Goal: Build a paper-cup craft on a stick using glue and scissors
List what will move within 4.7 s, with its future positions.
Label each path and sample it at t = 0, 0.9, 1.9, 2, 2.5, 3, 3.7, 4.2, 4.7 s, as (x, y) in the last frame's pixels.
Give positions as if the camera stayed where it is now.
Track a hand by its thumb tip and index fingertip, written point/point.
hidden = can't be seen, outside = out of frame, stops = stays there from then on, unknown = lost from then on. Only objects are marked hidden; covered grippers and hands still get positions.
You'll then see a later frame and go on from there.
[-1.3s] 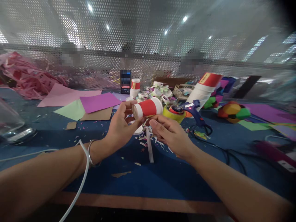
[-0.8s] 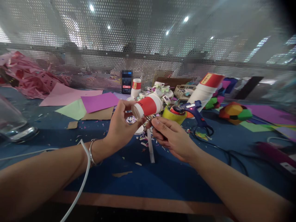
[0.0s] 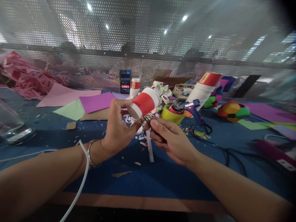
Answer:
red and white paper cup: (144, 104) (147, 106) (147, 105) (146, 105) (146, 107) (152, 108) (152, 110) (152, 110) (153, 108)
small metal scissors: (148, 120) (149, 121) (150, 123) (151, 123) (150, 124) (153, 123) stops
left hand: (143, 120)/(133, 104) (144, 122)/(138, 107) (144, 119)/(134, 104) (144, 119)/(134, 105) (144, 120)/(136, 107) (150, 124)/(139, 111) (149, 124)/(142, 113) (150, 125)/(141, 117) (150, 121)/(142, 112)

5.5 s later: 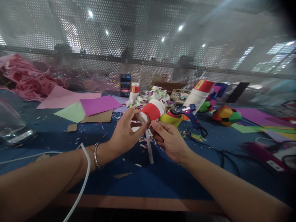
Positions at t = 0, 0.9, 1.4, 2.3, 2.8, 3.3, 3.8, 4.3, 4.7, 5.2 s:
left hand: (150, 124)/(143, 117) (149, 122)/(144, 116) (149, 124)/(145, 116) (150, 123)/(144, 114) (147, 118)/(144, 112) (148, 121)/(144, 117) (148, 124)/(145, 114) (152, 126)/(146, 117) (150, 120)/(143, 116) (148, 123)/(143, 117)
right hand: (151, 121)/(154, 132) (151, 121)/(154, 134) (151, 122)/(154, 134) (152, 123)/(156, 137) (153, 121)/(154, 135) (152, 123)/(156, 138) stops

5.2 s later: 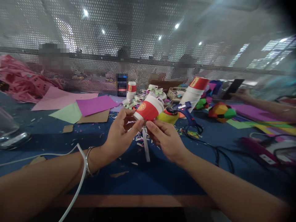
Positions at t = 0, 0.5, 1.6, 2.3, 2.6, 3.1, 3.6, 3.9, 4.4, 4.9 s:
left hand: (143, 121)/(138, 116) (144, 123)/(138, 115) (142, 115)/(138, 109) (143, 118)/(144, 108) (144, 119)/(145, 110) (145, 121)/(144, 106) (145, 119)/(146, 109) (144, 120)/(143, 105) (144, 120)/(144, 105) (145, 123)/(143, 106)
right hand: (147, 122)/(152, 135) (146, 121)/(150, 134) (148, 116)/(148, 130) (145, 118)/(146, 132) (146, 119)/(147, 133) (148, 121)/(150, 136) stops

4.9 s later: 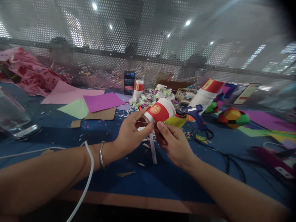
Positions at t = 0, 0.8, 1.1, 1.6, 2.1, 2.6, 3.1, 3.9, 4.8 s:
left hand: (155, 125)/(153, 107) (156, 125)/(153, 107) (156, 125)/(153, 107) (155, 119)/(148, 110) (156, 123)/(150, 113) (159, 125)/(152, 112) (157, 121)/(150, 110) (156, 119)/(149, 112) (158, 125)/(152, 115)

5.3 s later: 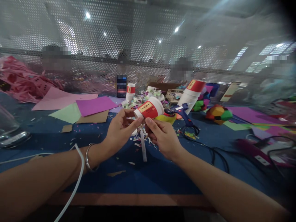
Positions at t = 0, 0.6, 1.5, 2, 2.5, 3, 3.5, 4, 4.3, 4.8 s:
red and white paper cup: (149, 110) (149, 110) (149, 109) (145, 106) (143, 104) (140, 101) (146, 108) (145, 112) (145, 113) (141, 112)
small metal scissors: hidden hidden (145, 124) (145, 118) (144, 117) (142, 118) (145, 122) (145, 124) stops
left hand: (143, 118)/(136, 113) (145, 123)/(138, 116) (142, 124)/(138, 113) (139, 120)/(136, 108) (136, 118)/(133, 105) (134, 116)/(130, 103) (139, 122)/(135, 111) (139, 127)/(136, 117) (139, 127)/(135, 120) (139, 128)/(135, 120)

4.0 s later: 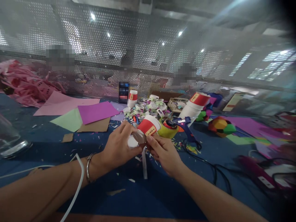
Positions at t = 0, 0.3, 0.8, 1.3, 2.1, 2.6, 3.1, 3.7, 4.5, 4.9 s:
small metal scissors: (147, 142) (147, 141) (146, 140) (148, 141) (154, 139) (150, 140) (148, 136) stops
white paper cup base: hidden hidden hidden (140, 138) (145, 136) (141, 135) (139, 130) (141, 132) stops
left hand: (141, 143)/(138, 134) (141, 142)/(137, 135) (140, 142)/(137, 135) (141, 143)/(142, 129) (145, 146)/(144, 130) (143, 138)/(143, 131) (142, 134)/(139, 125) (143, 136)/(141, 127) (144, 137)/(143, 129) (144, 137)/(143, 130)
right hand: (147, 135)/(151, 148) (146, 135)/(150, 148) (146, 135)/(150, 149) (147, 132)/(149, 147) (143, 140)/(148, 144) (142, 142)/(144, 145) (144, 140)/(147, 137) (145, 142)/(149, 143) (146, 141)/(150, 146) (147, 141)/(152, 147)

